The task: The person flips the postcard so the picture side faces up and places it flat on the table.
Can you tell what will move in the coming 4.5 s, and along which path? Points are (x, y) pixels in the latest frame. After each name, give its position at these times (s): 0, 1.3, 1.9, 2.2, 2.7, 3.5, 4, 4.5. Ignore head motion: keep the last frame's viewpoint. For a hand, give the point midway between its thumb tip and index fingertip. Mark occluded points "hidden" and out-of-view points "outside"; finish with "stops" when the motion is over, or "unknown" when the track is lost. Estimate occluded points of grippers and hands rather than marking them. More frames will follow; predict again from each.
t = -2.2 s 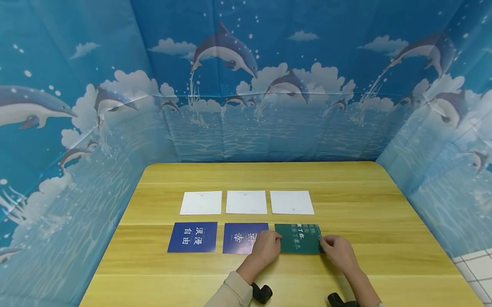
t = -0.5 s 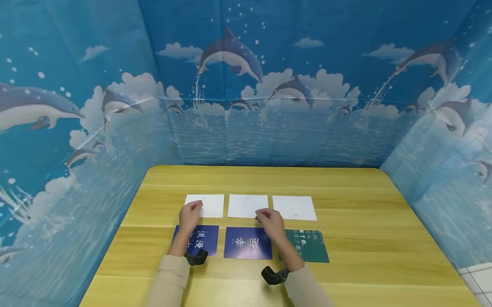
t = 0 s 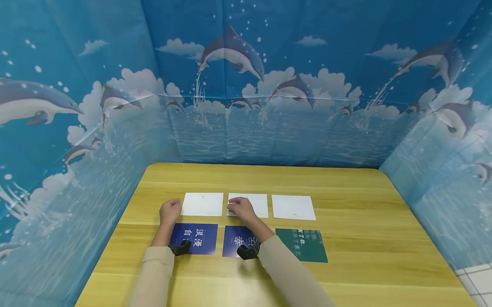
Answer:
right hand: (237, 203) (231, 202) (229, 198) (227, 197) (226, 196) (229, 202) (228, 207) (229, 208)

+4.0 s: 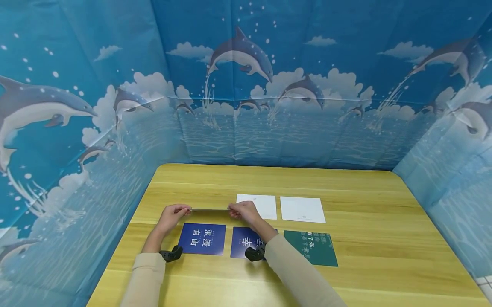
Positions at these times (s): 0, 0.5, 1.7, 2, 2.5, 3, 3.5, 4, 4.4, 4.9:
left hand: (196, 209) (199, 209) (197, 206) (197, 205) (199, 206) (199, 206) (199, 206) (214, 201) (238, 199) (243, 203)
right hand: (236, 208) (237, 209) (233, 209) (234, 212) (233, 212) (234, 214) (236, 213) (247, 200) (270, 200) (284, 206)

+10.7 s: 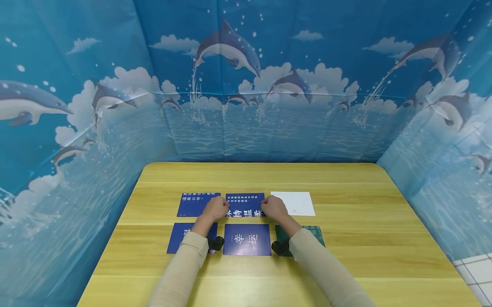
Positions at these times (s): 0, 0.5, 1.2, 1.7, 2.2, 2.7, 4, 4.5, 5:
blue postcard with rows of text and white back: (293, 204) (293, 204) (293, 204) (293, 204) (293, 204) (293, 202) (299, 202) (301, 205) (302, 210)
left hand: (236, 207) (243, 211) (277, 205) (279, 209) (281, 210) (281, 206) (285, 200) (287, 204) (286, 208)
right hand: (269, 205) (270, 202) (311, 196) (321, 199) (323, 202) (322, 203) (327, 200) (329, 205) (333, 210)

